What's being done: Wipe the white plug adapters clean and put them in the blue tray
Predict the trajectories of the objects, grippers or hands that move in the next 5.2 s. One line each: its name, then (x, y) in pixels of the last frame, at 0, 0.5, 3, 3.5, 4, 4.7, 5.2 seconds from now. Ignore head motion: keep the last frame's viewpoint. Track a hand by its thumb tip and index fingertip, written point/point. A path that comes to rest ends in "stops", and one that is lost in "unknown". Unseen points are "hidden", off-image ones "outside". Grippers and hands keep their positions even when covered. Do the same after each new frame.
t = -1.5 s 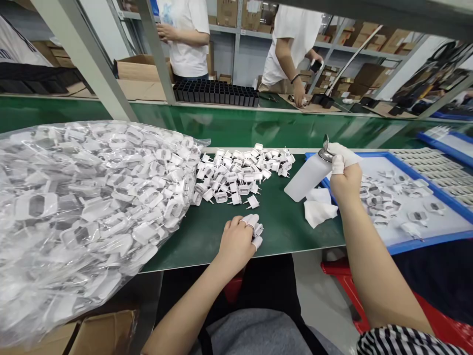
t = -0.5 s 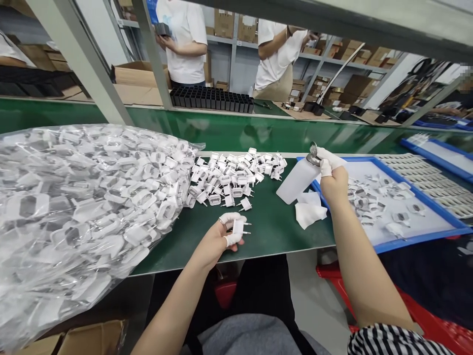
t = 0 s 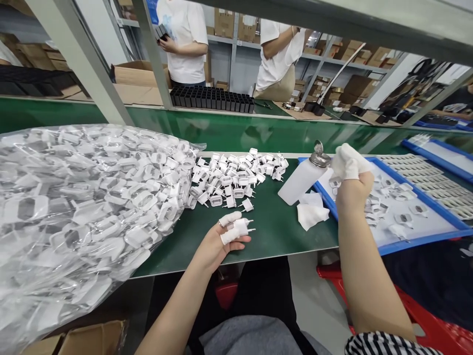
white wiping cloth: (350, 161) (260, 239) (273, 262) (278, 258) (280, 257) (282, 257) (370, 222)
white plug adapter: (241, 228) (243, 230) (251, 263) (256, 264) (255, 258) (252, 250) hidden
left hand: (244, 227)/(240, 216) (249, 240)/(244, 219) (255, 284)/(259, 253) (258, 286)/(252, 250) (255, 272)/(248, 243) (255, 262)/(249, 240) (232, 217)/(228, 213)
right hand: (347, 156)/(334, 151) (254, 247)/(249, 224) (288, 244)/(266, 240) (291, 257)/(266, 251) unknown

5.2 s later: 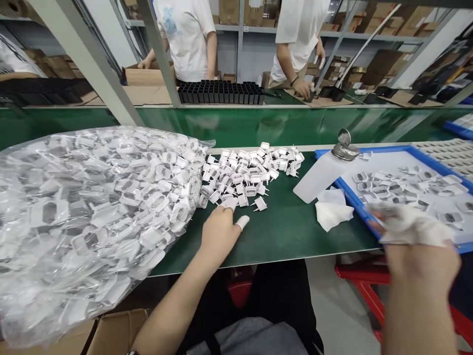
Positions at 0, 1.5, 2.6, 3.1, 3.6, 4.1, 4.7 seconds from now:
white wiping cloth: (414, 226) (284, 254) (297, 258) (287, 282) (285, 300) (281, 282) (290, 275)
white plug adapter: (229, 203) (269, 262) (283, 253) (268, 250) (261, 261) stops
left hand: (245, 217)/(241, 213) (263, 249)/(273, 265) (280, 265)/(272, 236) (267, 265)/(254, 238) (261, 278)/(245, 244) (264, 279)/(251, 253) (255, 260)/(248, 241)
right hand: (403, 202)/(391, 208) (285, 266)/(263, 267) (290, 251)/(271, 236) (281, 285)/(266, 253) (274, 315)/(246, 283) (276, 292)/(255, 271) (286, 284)/(279, 245)

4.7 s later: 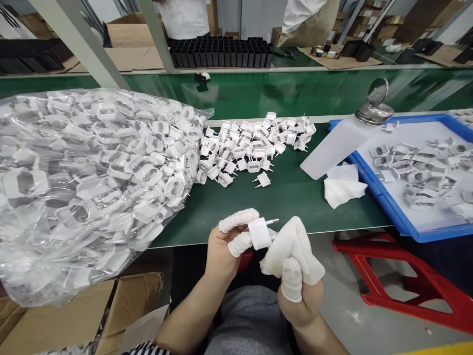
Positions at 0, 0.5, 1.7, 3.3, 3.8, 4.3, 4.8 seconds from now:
white wiping cloth: (293, 251) (319, 255) (307, 264) (303, 253) (324, 230) (342, 211) (286, 220)
white plug adapter: (259, 234) (260, 240) (271, 239) (276, 255) hidden hidden hidden
white plug adapter: (263, 179) (263, 179) (263, 179) (263, 179) (263, 179) (258, 195) (267, 210)
left hand: (254, 235)/(247, 216) (258, 258)/(254, 217) (273, 256)/(271, 224) (277, 261)/(283, 237) (261, 191)/(259, 186) (268, 183)/(262, 177) (272, 212)/(270, 196)
right hand: (287, 260)/(281, 221) (306, 269)/(309, 236) (293, 267)/(280, 266) (309, 252)/(292, 273) unknown

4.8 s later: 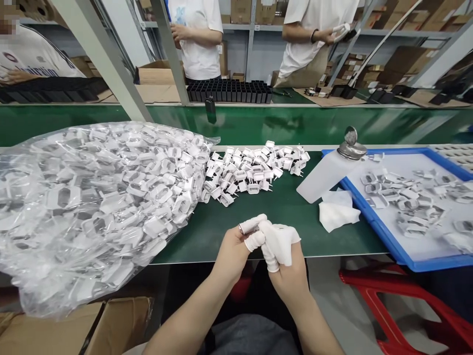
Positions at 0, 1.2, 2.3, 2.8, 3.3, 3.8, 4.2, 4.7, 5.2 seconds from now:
white wiping cloth: (281, 241) (276, 247) (273, 262) (274, 259) (275, 260) (278, 270) (279, 269) (288, 260) (274, 250)
white plug adapter: (264, 231) (256, 267) (248, 253) (250, 258) (249, 259) (251, 265) (251, 267) (253, 262) (264, 274)
left hand: (268, 233)/(267, 218) (263, 245)/(277, 268) (242, 239)/(252, 234) (246, 241)/(260, 239) (246, 241)/(259, 239) (246, 248)/(261, 250) (247, 250)/(261, 259) (244, 247)/(262, 248) (255, 262)/(272, 259)
right hand: (267, 245)/(269, 226) (271, 265)/(251, 241) (257, 272)/(258, 244) (263, 271)/(260, 244) (265, 273)/(260, 248) (269, 282)/(263, 259) (271, 281)/(260, 259) (278, 264)/(273, 254) (267, 249)/(251, 255)

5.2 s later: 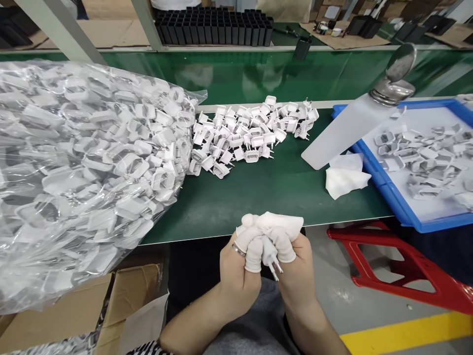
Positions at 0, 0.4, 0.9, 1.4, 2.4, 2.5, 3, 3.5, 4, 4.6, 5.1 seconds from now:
white wiping cloth: (281, 225) (273, 230) (279, 221) (281, 220) (292, 221) (288, 221) (286, 216) (291, 227) (292, 229) (285, 220) (288, 251)
white plug adapter: (269, 252) (258, 242) (268, 245) (263, 237) (267, 235) (270, 241) (273, 244) (277, 252) (268, 243) (271, 243) (261, 238)
left hand: (257, 240)/(278, 236) (248, 228)/(269, 237) (255, 235)/(269, 235) (258, 224)/(273, 234) (258, 222)/(270, 243) (261, 226)/(272, 241) (263, 231)/(281, 229) (267, 236)/(276, 254) (262, 228)/(276, 227) (266, 230)/(279, 241) (261, 224)/(271, 221)
right hand: (271, 225)/(252, 231) (279, 214)/(254, 212) (269, 217)/(252, 221) (287, 201)/(270, 207) (286, 218)/(273, 216) (277, 222)/(264, 223) (289, 202)/(276, 206) (282, 224)/(275, 225) (299, 215)/(292, 214) (284, 210)/(276, 207) (272, 246)/(269, 228)

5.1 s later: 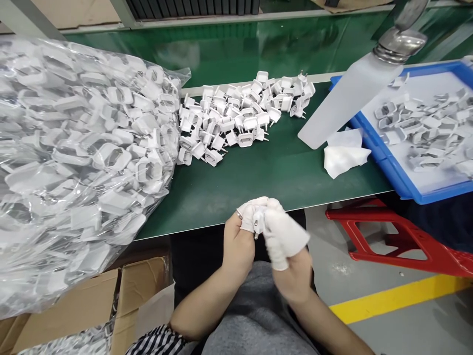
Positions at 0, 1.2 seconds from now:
white wiping cloth: (286, 233) (282, 219)
white plug adapter: (259, 223) (269, 236)
left hand: (257, 209)/(267, 205) (272, 220)/(271, 240)
right hand: (270, 230)/(265, 212) (290, 207)/(266, 222)

